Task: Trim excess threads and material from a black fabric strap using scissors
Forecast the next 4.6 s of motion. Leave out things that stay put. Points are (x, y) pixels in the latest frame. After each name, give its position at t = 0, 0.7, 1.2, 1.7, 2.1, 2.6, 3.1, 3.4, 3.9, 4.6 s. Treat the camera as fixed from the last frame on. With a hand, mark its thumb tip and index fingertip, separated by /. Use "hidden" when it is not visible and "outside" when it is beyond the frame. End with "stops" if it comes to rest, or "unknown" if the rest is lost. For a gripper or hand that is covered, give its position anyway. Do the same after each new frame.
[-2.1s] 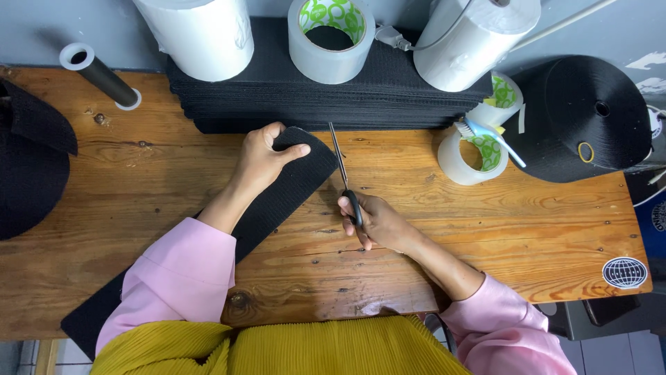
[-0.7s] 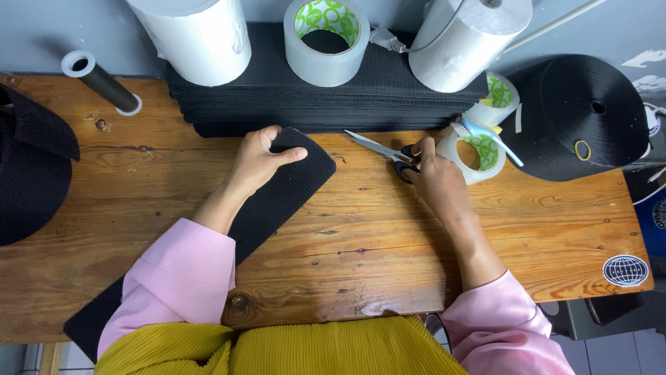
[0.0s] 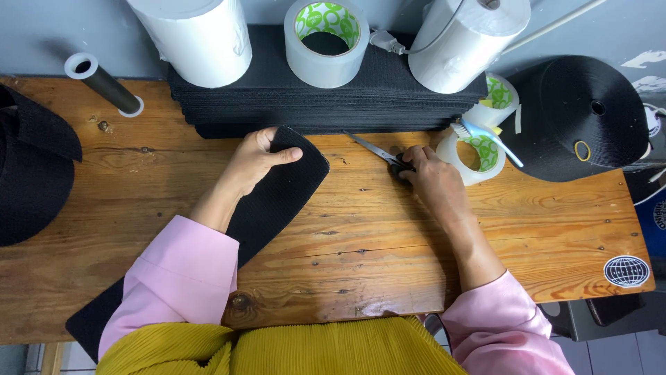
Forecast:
right hand: (406, 176)/(410, 159) (346, 172)/(351, 164) (346, 165)/(354, 158) (344, 164)/(352, 157) (355, 151)/(353, 153) (350, 154)/(346, 159) (349, 160)/(351, 157) (357, 155)/(356, 152) (346, 165)/(352, 161) (347, 164)/(349, 160)

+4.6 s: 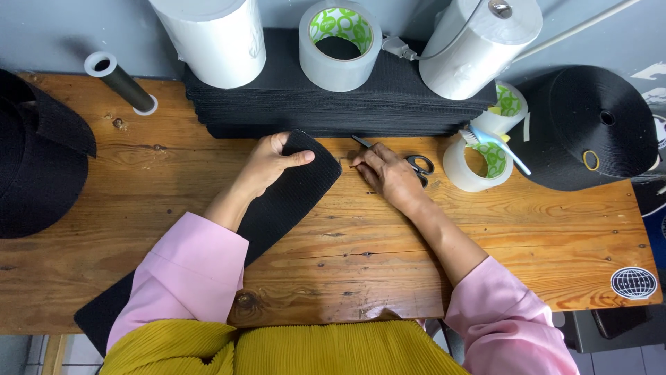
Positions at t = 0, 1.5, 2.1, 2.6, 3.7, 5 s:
left hand: (315, 155)/(313, 142) (315, 156)/(313, 145) (313, 158)/(311, 146) (313, 156)/(313, 143) (330, 157)/(319, 153) (330, 156)/(314, 152)
right hand: (356, 167)/(358, 162) (350, 170)/(349, 166) (354, 171)/(356, 161) (355, 165)/(353, 159) (354, 178)/(353, 175) (354, 181)/(359, 155)

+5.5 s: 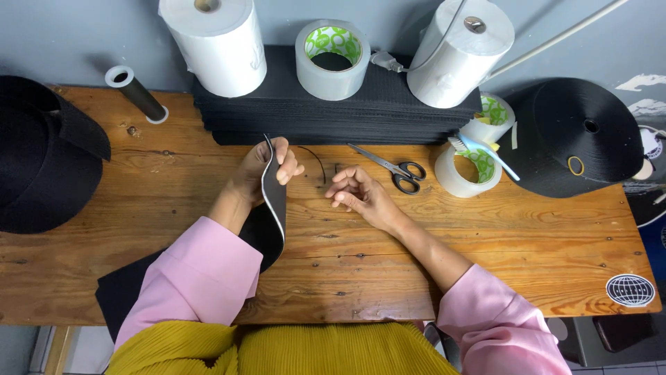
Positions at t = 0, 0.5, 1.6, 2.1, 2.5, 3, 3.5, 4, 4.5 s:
left hand: (280, 166)/(277, 162) (278, 167)/(278, 163) (322, 164)/(314, 154) (325, 163)/(313, 158) (326, 165)/(314, 158) (327, 165)/(314, 158) (320, 146)/(319, 148) stops
right hand: (336, 196)/(335, 180) (332, 195)/(330, 185) (339, 187)/(341, 189) (340, 184)/(342, 187) (341, 187)/(344, 189) (342, 185)/(345, 187) (344, 181)/(346, 184) stops

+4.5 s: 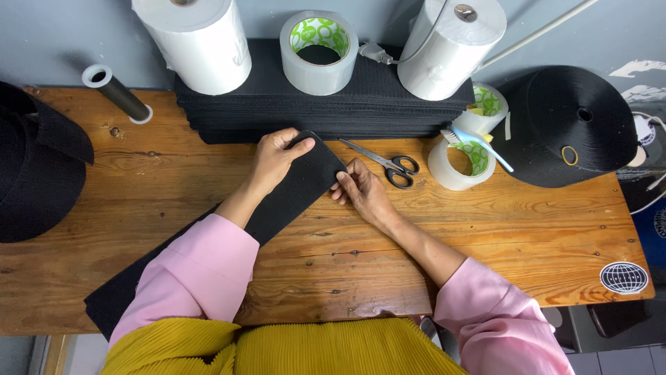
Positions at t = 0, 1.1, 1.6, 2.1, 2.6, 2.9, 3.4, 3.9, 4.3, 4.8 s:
black fabric strap: (258, 224) (258, 223) (259, 223) (243, 222) (255, 209) (252, 212) (235, 172) (313, 167) (284, 157) (206, 163)
left hand: (308, 141)/(306, 144) (312, 143)/(311, 141) (315, 149)/(313, 146) (297, 176)/(288, 158) (250, 204)/(243, 176) (275, 189)/(265, 167) (247, 125)/(231, 112) (309, 133)/(293, 127) (267, 118)/(249, 107) (147, 155)/(152, 150)
right hand: (339, 174)/(340, 180) (338, 176)/(339, 178) (337, 175)/(337, 179) (347, 164)/(347, 168) (359, 153)/(358, 157) (359, 152)/(357, 155) (351, 174)/(344, 154) (316, 218)/(314, 199) (300, 211)/(301, 207) (327, 199)/(332, 190)

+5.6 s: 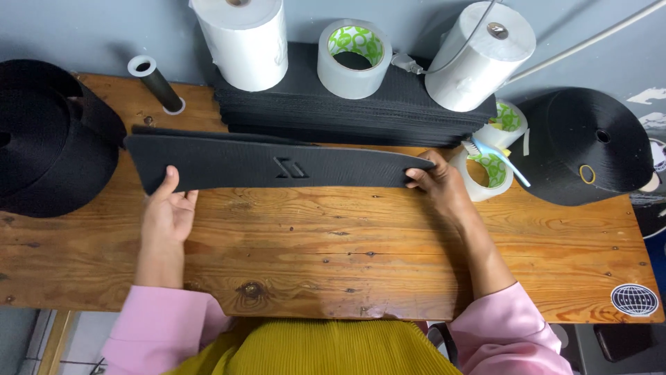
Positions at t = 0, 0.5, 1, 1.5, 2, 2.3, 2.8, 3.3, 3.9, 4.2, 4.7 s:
black fabric strap: (287, 167) (299, 160) (301, 161) (302, 159) (300, 162) (294, 163) (294, 168) (296, 163) (301, 165) stops
left hand: (172, 163)/(169, 158) (189, 158)/(176, 153) (183, 158)/(177, 152) (176, 157)/(173, 152) (173, 158)/(171, 153) (169, 158)/(163, 160) (167, 158)/(164, 158) (170, 158)/(163, 158) (176, 157)/(170, 157) stops
right hand: (409, 172)/(413, 170) (419, 172)/(421, 166) (424, 171)/(424, 166) (422, 170)/(422, 164) (420, 172)/(422, 168) (419, 174)/(422, 176) (418, 175)/(419, 178) (421, 173)/(423, 177) (427, 174)/(425, 171) (426, 173)/(428, 174) (426, 173)/(423, 168)

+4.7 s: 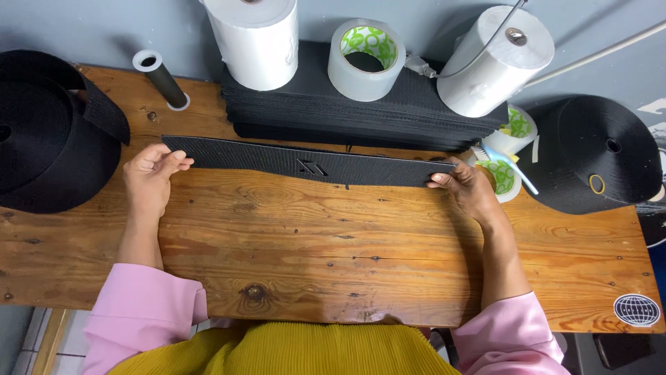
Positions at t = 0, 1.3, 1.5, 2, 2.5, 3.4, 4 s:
left hand: (182, 153)/(175, 155) (178, 152)/(175, 144) (174, 153)/(173, 145) (168, 146)/(163, 150) (163, 146)/(159, 150) (160, 146)/(155, 153) (158, 144)/(154, 148)

